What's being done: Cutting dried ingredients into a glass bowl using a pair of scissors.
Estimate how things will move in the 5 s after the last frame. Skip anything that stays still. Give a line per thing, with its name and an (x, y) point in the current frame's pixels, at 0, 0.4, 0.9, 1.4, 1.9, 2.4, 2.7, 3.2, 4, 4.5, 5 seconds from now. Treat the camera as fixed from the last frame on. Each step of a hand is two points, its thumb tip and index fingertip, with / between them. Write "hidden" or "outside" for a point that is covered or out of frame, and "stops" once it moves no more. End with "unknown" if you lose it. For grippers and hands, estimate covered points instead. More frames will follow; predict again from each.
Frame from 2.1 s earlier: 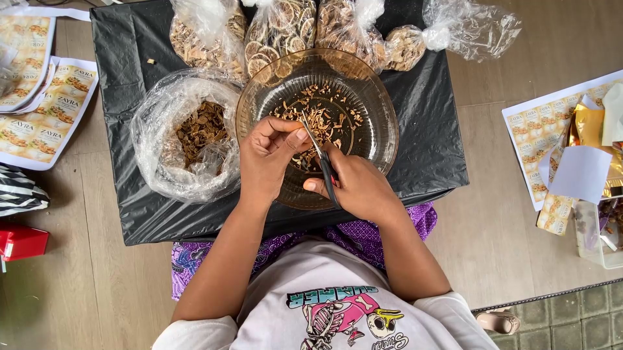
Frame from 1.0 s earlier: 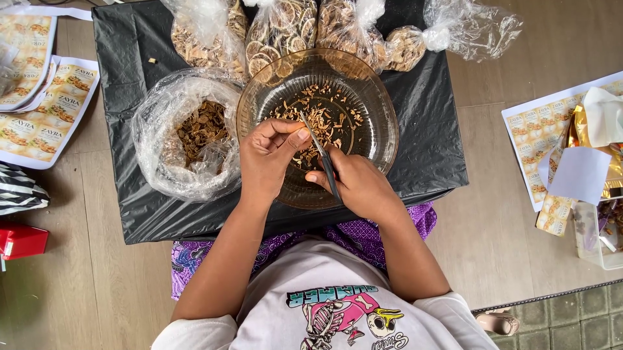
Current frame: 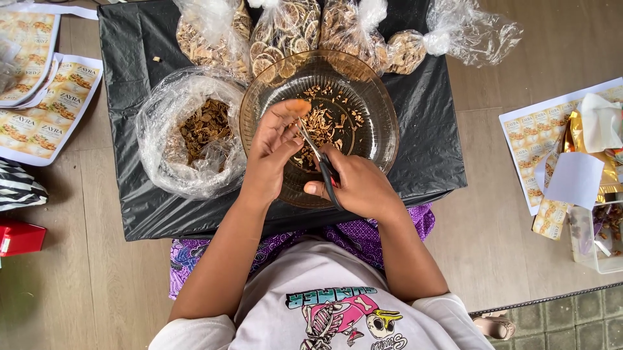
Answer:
left hand: (301, 143)/(302, 104) (245, 113)/(250, 92) (199, 124)/(207, 113) (234, 119)/(235, 110) (313, 134)/(312, 127) (310, 137)/(308, 129) (309, 137)/(305, 131) (309, 139)/(304, 134) (308, 135)/(304, 131) (305, 132)/(303, 129) (303, 130)/(301, 126)
right hand: (309, 187)/(319, 166) (311, 173)/(322, 162) (310, 172)/(318, 161) (310, 174)/(318, 163) (311, 181)/(324, 150) (311, 185)/(329, 149) (316, 176)/(328, 154) (315, 179)/(328, 154) (315, 177)/(327, 163) (312, 183)/(328, 155) (316, 175)/(327, 162)

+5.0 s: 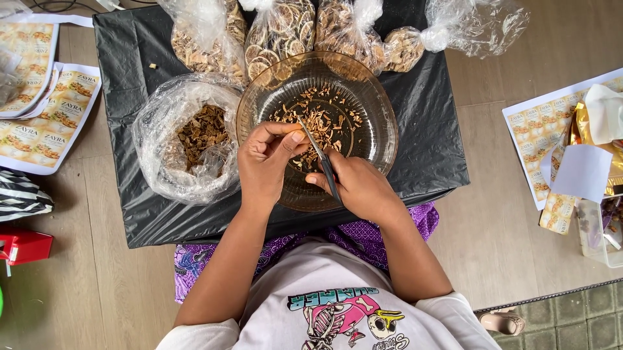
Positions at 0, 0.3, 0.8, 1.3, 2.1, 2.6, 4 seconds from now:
left hand: (298, 133)/(297, 128) (297, 133)/(298, 128) (301, 133)/(294, 125) (302, 135)/(299, 131) (300, 136)/(294, 130) (299, 135)/(294, 130) (198, 138)/(203, 128)

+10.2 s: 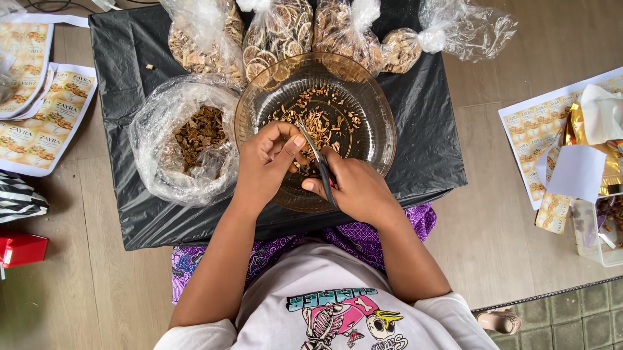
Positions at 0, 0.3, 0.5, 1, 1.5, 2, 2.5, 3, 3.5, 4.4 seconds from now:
left hand: (298, 137)/(301, 143) (298, 137)/(302, 144) (298, 137)/(302, 144) (299, 139)/(300, 143) (299, 135)/(301, 139) (301, 136)/(301, 140) (299, 135)/(299, 138) (286, 132)/(289, 127) (196, 134)/(200, 126) (257, 126)/(258, 120)
right hand: (310, 183)/(323, 161) (311, 181)/(322, 164) (310, 186)/(322, 164) (308, 189)/(322, 164) (309, 184)/(322, 167) (310, 187)/(322, 169) (312, 183)/(326, 178) (309, 177)/(323, 165) (305, 171)/(316, 164) (306, 174)/(317, 164)

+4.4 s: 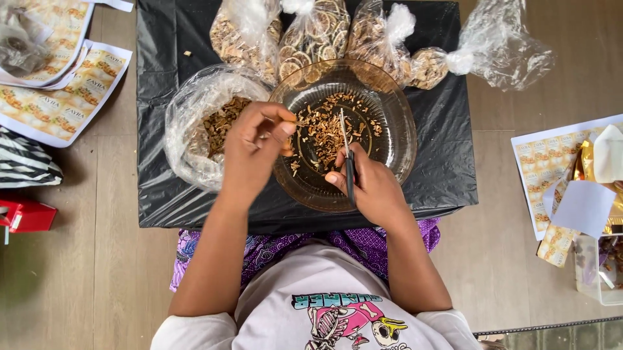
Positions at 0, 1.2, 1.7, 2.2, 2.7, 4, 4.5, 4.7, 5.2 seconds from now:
small dried brown piece: (301, 123) (330, 133) (329, 135) (330, 137) (327, 134) (328, 134) (326, 133) (326, 133) (333, 138)
left hand: (289, 120)/(291, 114) (328, 138)/(323, 128) (328, 138)/(323, 130) (330, 140)/(325, 132) (326, 138)/(321, 129) (327, 139)/(323, 131) (325, 137)/(320, 129) (327, 136)/(321, 131) (332, 141)/(324, 138)

